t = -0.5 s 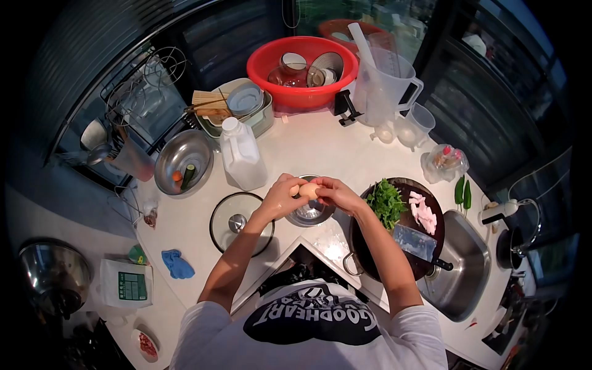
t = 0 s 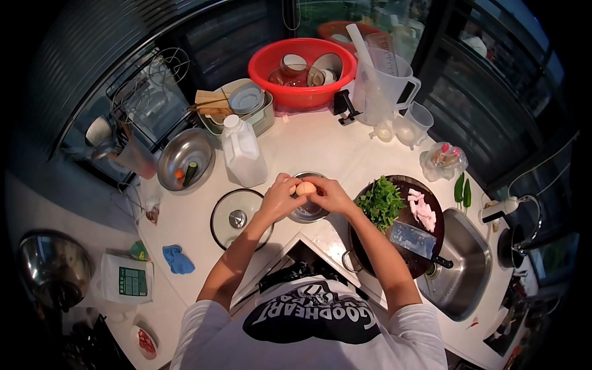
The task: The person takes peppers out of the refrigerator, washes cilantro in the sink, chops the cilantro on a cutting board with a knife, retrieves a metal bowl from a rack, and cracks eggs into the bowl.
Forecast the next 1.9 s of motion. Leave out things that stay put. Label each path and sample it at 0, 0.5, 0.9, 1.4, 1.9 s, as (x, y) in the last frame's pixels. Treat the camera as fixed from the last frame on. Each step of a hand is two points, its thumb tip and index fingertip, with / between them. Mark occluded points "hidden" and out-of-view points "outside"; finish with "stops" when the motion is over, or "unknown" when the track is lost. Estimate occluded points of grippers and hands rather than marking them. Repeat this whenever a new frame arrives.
brown egg (shell): (306, 189) (306, 191) (324, 167) (353, 186) (470, 244)
brown egg: (291, 185) (287, 184) (285, 184) (337, 192) (369, 200)
left hand: (304, 198)/(300, 182) (300, 198)/(297, 184) (297, 187)/(293, 176) (353, 195)/(349, 186) (372, 194)/(374, 189)
right hand: (311, 195)/(305, 181) (315, 195)/(306, 181) (328, 179)/(326, 159) (350, 201)/(360, 181) (463, 247)/(478, 248)

